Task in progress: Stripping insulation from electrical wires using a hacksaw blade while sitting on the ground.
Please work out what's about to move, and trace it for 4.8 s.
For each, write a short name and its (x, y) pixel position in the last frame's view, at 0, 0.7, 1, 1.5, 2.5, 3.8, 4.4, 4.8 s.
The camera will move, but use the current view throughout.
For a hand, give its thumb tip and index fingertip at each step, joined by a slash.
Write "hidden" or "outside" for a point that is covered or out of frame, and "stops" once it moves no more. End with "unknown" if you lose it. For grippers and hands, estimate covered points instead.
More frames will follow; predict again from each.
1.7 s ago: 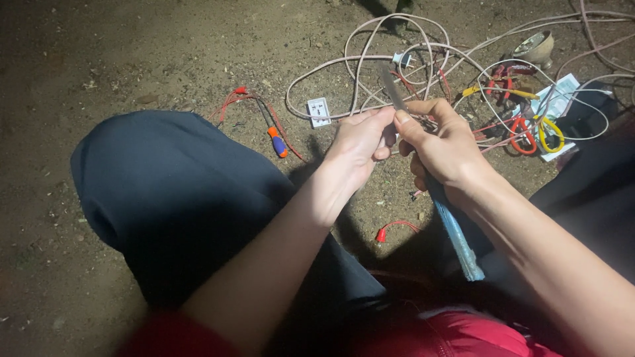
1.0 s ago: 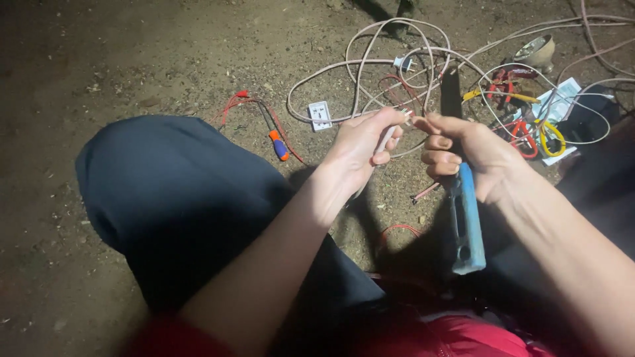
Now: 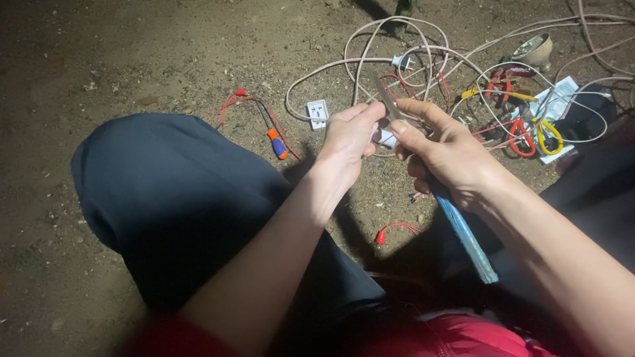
blade with blue handle: (431, 182) (433, 183) (433, 182) (438, 181) (448, 167) (469, 160) (456, 160) (443, 162)
beige electrical cable: (378, 127) (384, 129) (383, 132) (384, 134) (378, 137) (374, 136) (379, 138) (381, 141)
left hand: (387, 107)/(388, 112) (393, 113)/(394, 111) (393, 117)/(395, 114) (396, 116)/(395, 116) (395, 115)/(393, 115) (392, 102)/(402, 105) (404, 108)/(402, 110) (404, 119)/(400, 120)
right hand: (395, 119)/(399, 101) (399, 121)/(402, 111) (402, 120)/(403, 112) (407, 113)/(405, 115) (423, 95)/(412, 130) (452, 88)/(452, 121) (431, 100)/(423, 119) (409, 114)/(419, 124)

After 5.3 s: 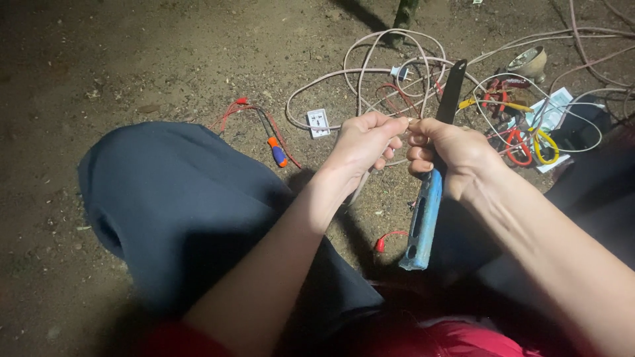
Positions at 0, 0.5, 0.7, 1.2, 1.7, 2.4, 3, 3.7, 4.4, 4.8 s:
blade with blue handle: (436, 167) (434, 165) (433, 163) (432, 167) (423, 168) (427, 167) (430, 165) (425, 162) (427, 158) (421, 166)
beige electrical cable: (377, 154) (376, 157) (375, 156) (376, 154) (378, 148) (367, 164) (366, 164) (368, 172) (374, 157) (374, 161)
left hand: (406, 117)/(399, 129) (408, 116)/(399, 130) (406, 114)/(399, 129) (402, 116)/(398, 129) (395, 123)/(393, 132) (397, 119)/(392, 134) (397, 121)/(393, 129) (395, 127)/(392, 137) (386, 127)/(388, 127) (383, 134)/(383, 136)
right hand: (408, 130)/(422, 132) (407, 124)/(411, 126) (406, 125)/(409, 127) (403, 114)/(406, 125) (399, 123)/(409, 131) (398, 130)/(403, 134) (402, 125)/(398, 127) (401, 133)/(403, 142) (405, 135)/(403, 137) (396, 141)/(394, 142)

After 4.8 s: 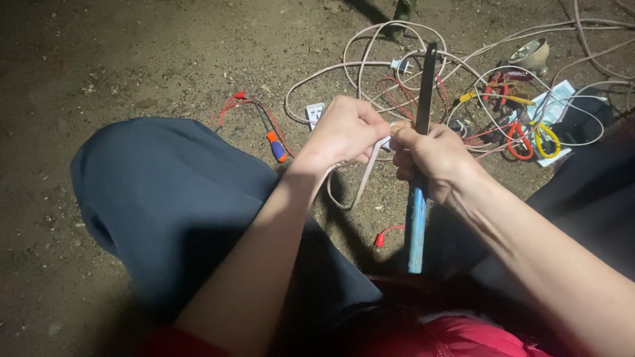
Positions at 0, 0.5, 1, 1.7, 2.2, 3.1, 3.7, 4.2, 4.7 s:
beige electrical cable: (373, 157) (373, 159) (370, 161) (378, 157) (376, 159) (374, 160) (375, 166) stops
left hand: (382, 130)/(382, 132) (382, 131)/(376, 138) (383, 133)/(376, 140) (383, 126)/(380, 135) (380, 128)/(379, 137) (382, 135)/(381, 140) (388, 135)/(389, 144) (384, 140)/(376, 150) (382, 138)/(377, 151)
right hand: (396, 136)/(393, 138) (390, 138)/(388, 141) (387, 141)/(384, 140) (395, 142)/(387, 135) (388, 140)/(388, 142) (389, 140)/(389, 143) (393, 139)/(392, 144) (389, 150)/(389, 156) (389, 151)/(390, 155)

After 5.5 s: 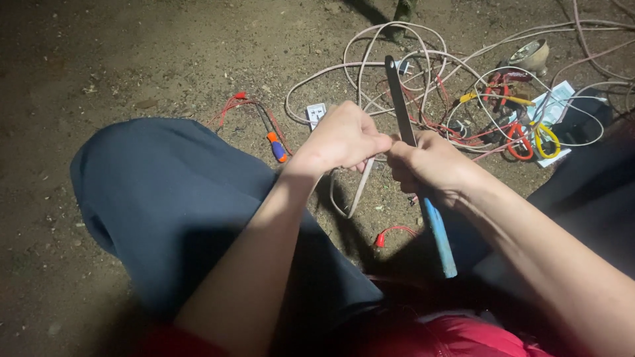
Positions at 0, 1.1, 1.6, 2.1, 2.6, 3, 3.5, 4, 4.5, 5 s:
blade with blue handle: (417, 169) (419, 165) (424, 159) (437, 149) (438, 146) (436, 152) (446, 141) (447, 141) (452, 134) (453, 133)
beige electrical cable: (368, 169) (375, 163) (385, 156) (390, 152) (388, 125) (391, 108) (391, 109) (383, 94) (390, 105) (390, 95)
left hand: (385, 140)/(375, 151) (387, 133)/(382, 143) (387, 134)/(390, 137) (400, 124)/(401, 122) (398, 118)/(395, 108) (395, 108)/(407, 103) (402, 115)/(407, 97) (385, 85)/(400, 81) (397, 98)/(407, 92) (401, 96)/(404, 80)
right hand: (386, 153)/(393, 160) (392, 141)/(397, 150) (398, 134)/(402, 148) (411, 118)/(410, 125) (409, 110)/(415, 122) (410, 97)/(412, 110) (420, 86)/(423, 101) (428, 73)/(400, 96) (425, 79)/(420, 89) (430, 83)/(425, 88)

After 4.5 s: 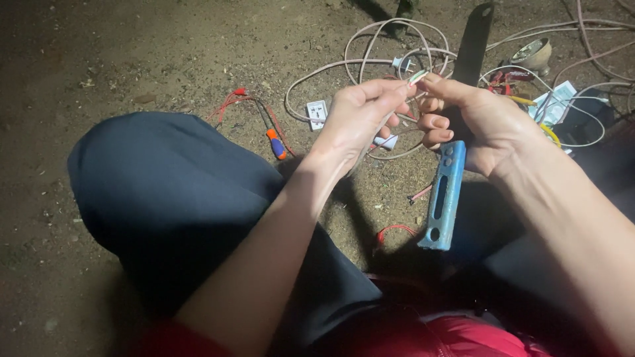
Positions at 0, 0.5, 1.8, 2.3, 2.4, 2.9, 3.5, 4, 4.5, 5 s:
blade with blue handle: (457, 133) (458, 132) (452, 167) (450, 166) (449, 166) (442, 168) (433, 166) (432, 164) (438, 173) (440, 173)
beige electrical cable: (395, 103) (395, 93) (376, 103) (376, 100) (376, 100) (377, 100) (380, 106) (375, 103) (368, 100) (368, 100)
left hand: (402, 96)/(412, 91) (407, 94)/(411, 78) (390, 101)/(399, 93) (390, 99)/(397, 95) (389, 100)/(394, 94) (390, 100)/(396, 95) (399, 101)/(404, 96) (395, 99)/(403, 94) (382, 99)/(395, 87) (383, 99)/(397, 89)
right hand: (431, 78)/(426, 87) (436, 81)/(431, 86) (413, 101)/(395, 99) (413, 100)/(396, 96) (413, 101)/(396, 98) (411, 98)/(401, 97) (403, 98)/(400, 105) (401, 99)/(410, 73) (401, 97)/(395, 70) (403, 99)/(395, 72)

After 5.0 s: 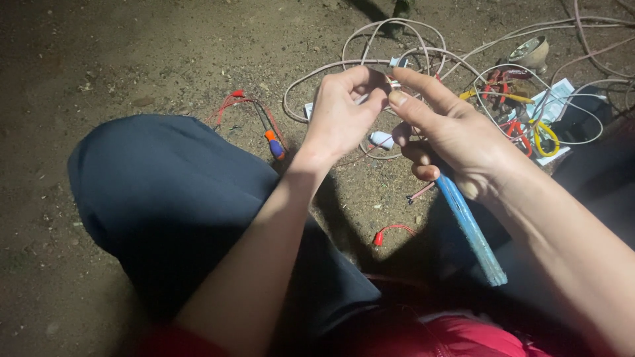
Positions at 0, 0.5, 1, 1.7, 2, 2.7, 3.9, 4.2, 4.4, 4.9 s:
blade with blue handle: (437, 171) (435, 170) (430, 169) (425, 169) (420, 165) (424, 172) (422, 178) (433, 175) (429, 176) (423, 178)
beige electrical cable: (363, 98) (365, 101) (371, 109) (375, 111) (373, 111) (372, 120) (372, 116) (380, 119) (370, 112) (365, 110)
left hand: (378, 97)/(392, 87) (381, 99)/(392, 91) (389, 104)/(391, 102) (390, 104)/(396, 109) (391, 109)/(391, 108) (393, 115)/(393, 117) (388, 113)/(390, 111) (396, 115)/(396, 117) (376, 110)/(385, 107) (374, 109)/(379, 106)
right hand: (398, 97)/(390, 70) (397, 94)/(386, 82) (396, 99)/(386, 91) (384, 103)/(396, 85) (387, 104)/(399, 92) (389, 115)/(398, 107) (391, 110)/(397, 102) (398, 110)/(408, 104) (392, 109)/(400, 101) (385, 110)/(390, 97)

